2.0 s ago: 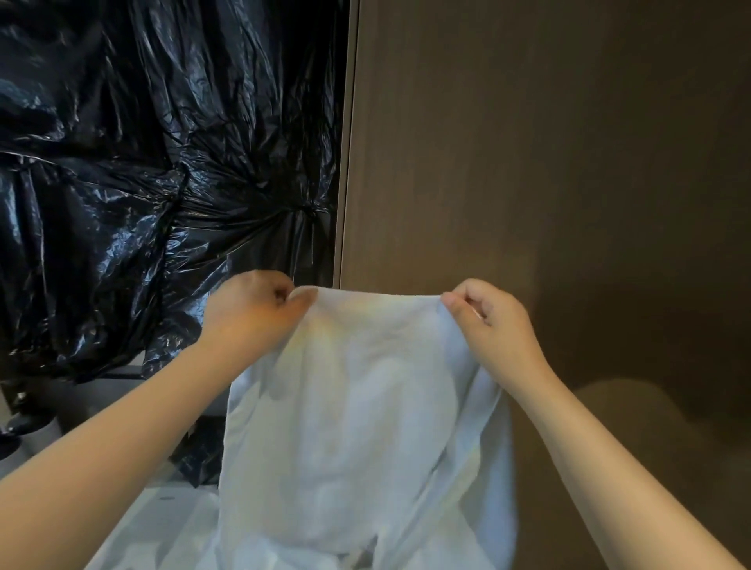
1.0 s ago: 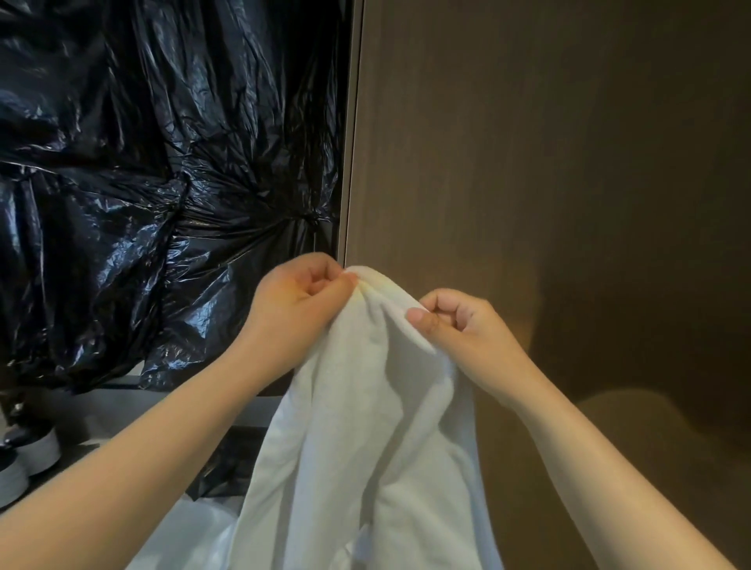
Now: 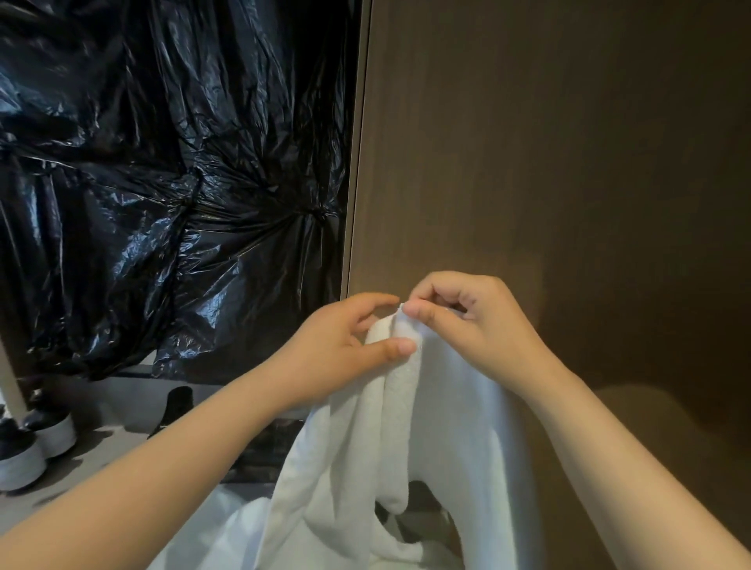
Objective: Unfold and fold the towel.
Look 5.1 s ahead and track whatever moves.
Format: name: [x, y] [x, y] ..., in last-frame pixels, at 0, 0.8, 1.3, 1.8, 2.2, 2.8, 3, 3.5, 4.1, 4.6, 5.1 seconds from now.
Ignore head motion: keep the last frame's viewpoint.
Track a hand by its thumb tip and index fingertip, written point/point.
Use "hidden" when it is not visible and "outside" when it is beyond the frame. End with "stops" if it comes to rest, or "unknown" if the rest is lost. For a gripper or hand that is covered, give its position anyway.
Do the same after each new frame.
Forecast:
white hand towel: [393, 447] [373, 436] [384, 434] [399, 501] [372, 561] outside outside outside outside [347, 549] [320, 521]
left hand: [414, 342]/[410, 306] [325, 279]/[328, 301] [330, 288]/[327, 312] [377, 442]/[356, 392] [340, 539]/[332, 536] [331, 503]/[335, 495] [331, 500]/[339, 491] [322, 508]/[334, 496] [336, 512]/[339, 492] [304, 478]/[320, 461] [251, 410]/[266, 390]
right hand: [404, 302]/[403, 315] [430, 372]/[436, 390] [475, 367]/[480, 390] [451, 439]/[437, 447] [426, 502]/[409, 500] [380, 504]/[396, 531] [368, 503]/[388, 527] [351, 502]/[361, 521] [351, 506]/[359, 525] [374, 507]/[383, 526] [412, 507]/[441, 538]

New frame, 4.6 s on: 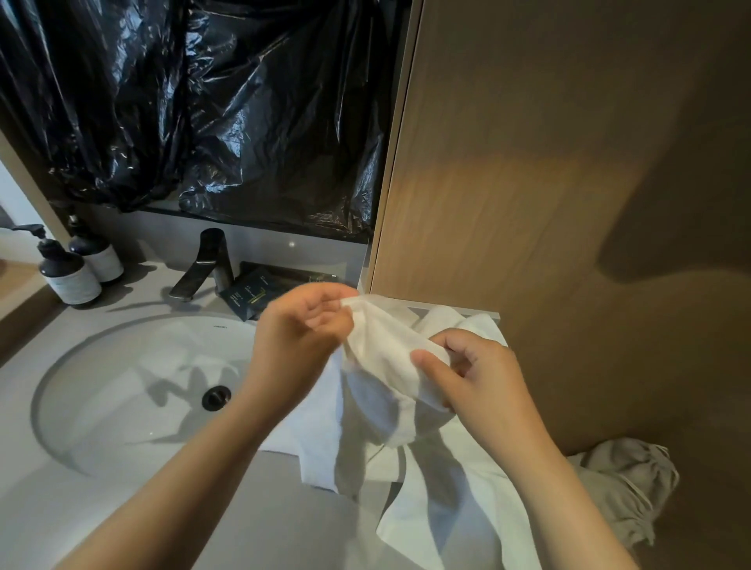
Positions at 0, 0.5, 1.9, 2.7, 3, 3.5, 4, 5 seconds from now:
white hand towel: [387, 382] [359, 356] [410, 249] [422, 241] [409, 257] [421, 329] [417, 373] [431, 397]
left hand: [345, 315]/[362, 300] [286, 245]/[301, 225] [246, 87]/[269, 70] [262, 64]/[271, 34] [295, 71]/[284, 50] [415, 208]/[403, 176] [415, 275]/[406, 260] [430, 326]/[436, 314]
right hand: [416, 351]/[425, 368] [456, 355]/[482, 385] [592, 106]/[612, 121] [608, 97]/[641, 87] [598, 156]/[606, 155] [441, 239]/[435, 221] [439, 302]/[430, 282] [469, 311]/[463, 299]

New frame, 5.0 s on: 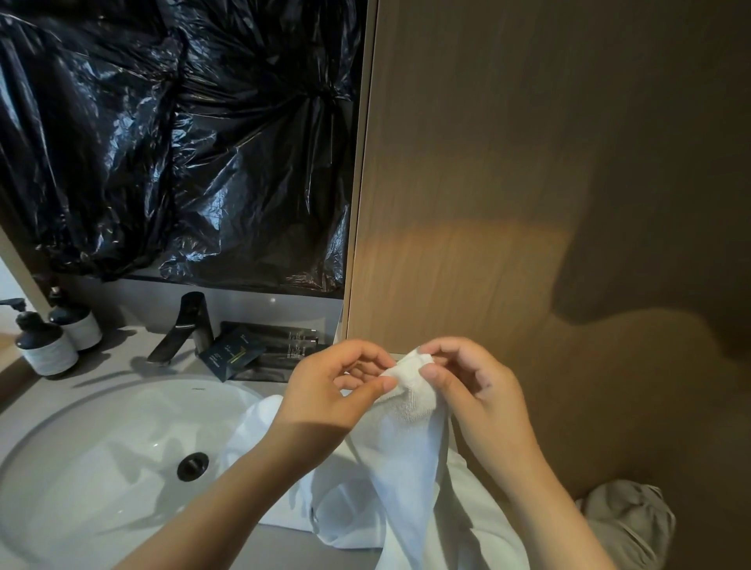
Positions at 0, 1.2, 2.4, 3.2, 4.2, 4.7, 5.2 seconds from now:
white hand towel: [393, 452] [424, 409] [486, 318] [440, 271] [401, 330] [405, 413] [393, 415]
left hand: [390, 381]/[394, 370] [376, 390]/[375, 401] [310, 246]/[305, 262] [309, 107]/[300, 110] [378, 191]/[369, 194] [428, 330]/[418, 332] [383, 366]/[385, 364]
right hand: [425, 366]/[417, 355] [468, 306]/[454, 299] [598, 119]/[582, 111] [667, 115]/[644, 101] [546, 230]/[540, 220] [442, 362]/[428, 360] [422, 356]/[407, 349]

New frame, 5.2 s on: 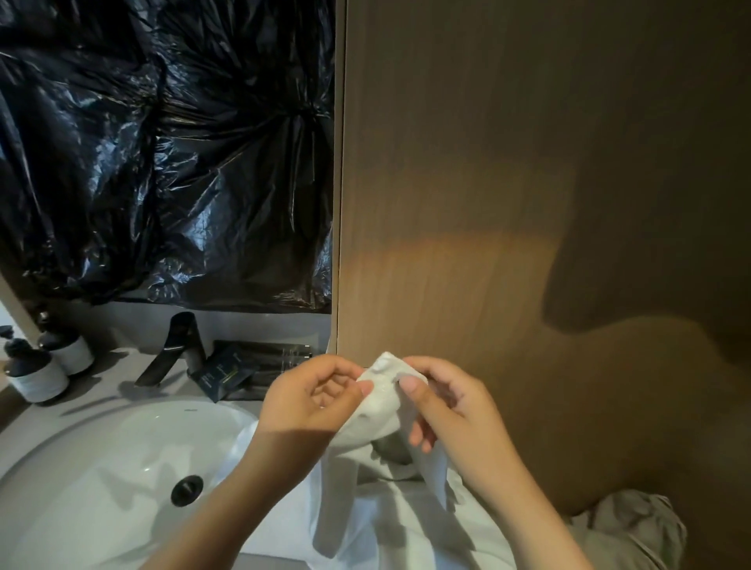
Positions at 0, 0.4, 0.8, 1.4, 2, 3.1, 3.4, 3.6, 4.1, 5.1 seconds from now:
white hand towel: [375, 441] [382, 448] [388, 450] [405, 384] [440, 335] [417, 295] [424, 341] [418, 366] [433, 385] [385, 461]
left hand: [366, 389]/[366, 387] [382, 395]/[378, 383] [378, 402]/[382, 403] [336, 361]/[344, 354] [289, 303]/[290, 305] [268, 129]/[269, 135] [285, 167]/[275, 175] [296, 217]/[289, 218] [322, 234]/[328, 244] [372, 360]/[379, 359]
right hand: [404, 378]/[388, 371] [396, 364]/[389, 370] [393, 374]/[389, 367] [460, 262]/[450, 264] [588, 153]/[564, 167] [632, 133]/[625, 182] [629, 171]/[613, 213] [588, 230]/[582, 264] [584, 253]/[570, 291] [396, 384]/[400, 382]

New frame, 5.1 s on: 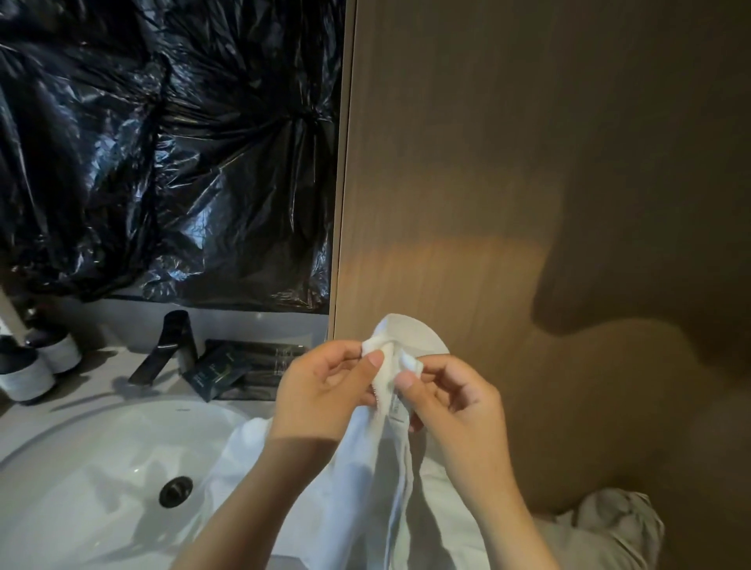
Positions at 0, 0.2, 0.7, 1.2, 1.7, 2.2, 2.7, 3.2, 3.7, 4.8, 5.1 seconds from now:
white hand towel: [387, 452] [382, 461] [386, 473] [384, 472] [377, 466] [381, 459] [379, 472] [362, 420] [376, 398] [386, 343] [374, 354]
left hand: [374, 355]/[380, 355] [365, 365]/[374, 373] [368, 381]/[380, 386] [355, 384]/[370, 386] [359, 390]/[361, 392] [347, 390]/[344, 387] [329, 385]/[333, 378] [307, 307]/[313, 297] [322, 276]/[328, 265] [314, 201]/[323, 206] [319, 202]/[329, 205]
right hand: [398, 378]/[401, 377] [410, 389]/[405, 361] [397, 398]/[392, 377] [392, 394]/[392, 392] [384, 386]/[386, 386] [400, 405]/[397, 403] [394, 410]/[393, 421] [433, 364]/[446, 393] [476, 323]/[465, 328] [495, 217]/[503, 240] [492, 248]/[500, 280]

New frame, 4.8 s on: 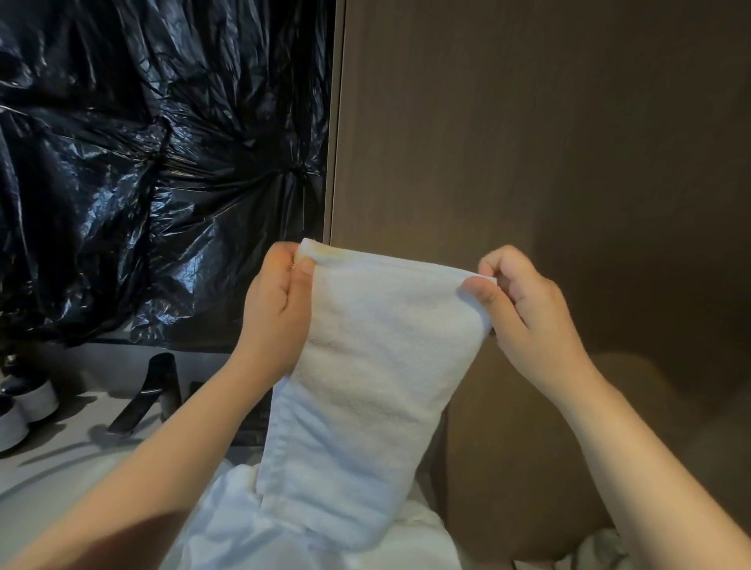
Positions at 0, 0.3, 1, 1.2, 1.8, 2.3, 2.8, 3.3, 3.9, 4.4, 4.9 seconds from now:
white hand towel: [370, 388] [358, 399] [380, 399] [382, 391] [349, 430] [355, 460] outside outside outside outside outside
left hand: [302, 254]/[311, 258] [307, 255]/[316, 257] [318, 259]/[327, 265] [328, 253]/[333, 260] [354, 286]/[358, 286] [310, 438]/[315, 429] [356, 480]/[334, 487] [359, 529]/[349, 524] outside outside outside
right hand: [466, 271]/[475, 290] [463, 299]/[474, 326] [498, 282]/[483, 290] [515, 284]/[501, 294] [398, 300]/[396, 318] [377, 334]/[379, 355] [487, 457]/[480, 491] outside outside/[394, 558] [301, 569]/[304, 548] [314, 535]/[319, 542]

